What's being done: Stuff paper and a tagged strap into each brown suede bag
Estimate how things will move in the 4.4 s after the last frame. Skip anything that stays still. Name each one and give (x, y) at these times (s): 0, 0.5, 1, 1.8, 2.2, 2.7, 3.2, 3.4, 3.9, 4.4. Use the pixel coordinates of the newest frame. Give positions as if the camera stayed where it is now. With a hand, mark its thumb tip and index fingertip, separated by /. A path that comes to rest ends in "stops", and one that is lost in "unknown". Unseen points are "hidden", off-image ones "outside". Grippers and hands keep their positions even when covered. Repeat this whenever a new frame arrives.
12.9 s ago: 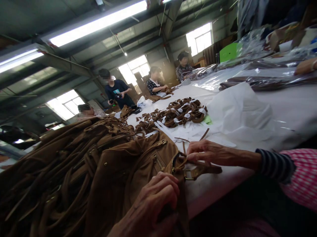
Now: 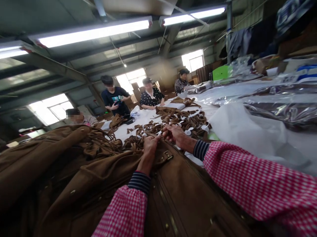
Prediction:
brown suede bag: (161, 194) (161, 202) (157, 194) (153, 192) (150, 195) (158, 218) (148, 219) (154, 205) (154, 198) (147, 215)
right hand: (165, 126)/(165, 130) (214, 173)/(223, 191) (214, 146)/(203, 152) (175, 168)/(174, 164) (174, 210)/(161, 171) (182, 186)/(183, 194) (166, 168)/(164, 169) (164, 168)/(162, 168) (162, 166)/(161, 165) (180, 188)/(177, 194)

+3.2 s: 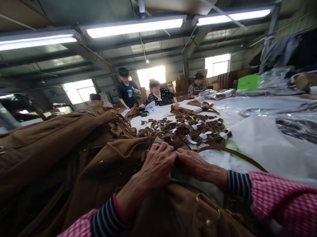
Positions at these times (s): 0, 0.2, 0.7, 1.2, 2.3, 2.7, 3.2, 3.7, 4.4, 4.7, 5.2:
brown suede bag: (158, 197) (164, 188) (164, 183) (159, 194) (168, 171) (167, 172) (165, 179) (162, 189) (161, 192) stops
left hand: (169, 166)/(176, 162) (166, 164)/(168, 161) (168, 164)/(170, 157) (171, 166)/(177, 165) (183, 178)/(187, 176) (181, 175)/(181, 181) (173, 182)/(182, 179) (174, 179)/(174, 181) (167, 181)/(169, 194) (168, 185)/(168, 197) (172, 169)/(173, 171)
right hand: (179, 160)/(176, 161) (177, 160)/(175, 160) (175, 158)/(173, 157) (193, 180)/(190, 184) (241, 145)/(234, 144) (237, 147)/(233, 148) (237, 137)/(238, 138) (183, 163)/(183, 162) (181, 171)/(183, 174) (176, 169)/(177, 170) (194, 189)/(194, 187)

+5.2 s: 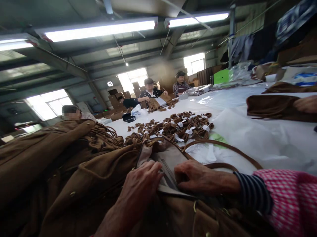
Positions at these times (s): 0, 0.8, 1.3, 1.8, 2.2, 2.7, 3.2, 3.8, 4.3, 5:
brown suede bag: (154, 201) (154, 187) (153, 193) (159, 199) (157, 197) (155, 202) (157, 196) (158, 196) (158, 200) (157, 202)
coiled brown strap with white tag: hidden hidden hidden (179, 137) (179, 131) (172, 137) (187, 157) stops
left hand: (161, 174)/(163, 175) (160, 161)/(165, 161) (161, 162)/(163, 163) (162, 163)/(164, 165) (164, 162)/(164, 165) (162, 160)/(162, 162) stops
right hand: (185, 188)/(184, 187) (168, 159)/(164, 160) (186, 140)/(183, 140) (184, 140)/(182, 142) (186, 129)/(185, 132) (178, 140)/(178, 144) (229, 150)/(230, 154) (223, 156)/(228, 160) (261, 192)/(275, 199) (222, 159)/(229, 161)

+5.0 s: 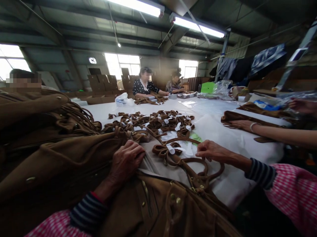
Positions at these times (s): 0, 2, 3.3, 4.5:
right hand: (197, 156)/(202, 158) (178, 174)/(175, 168) (209, 169)/(216, 175) (179, 165)/(175, 170)

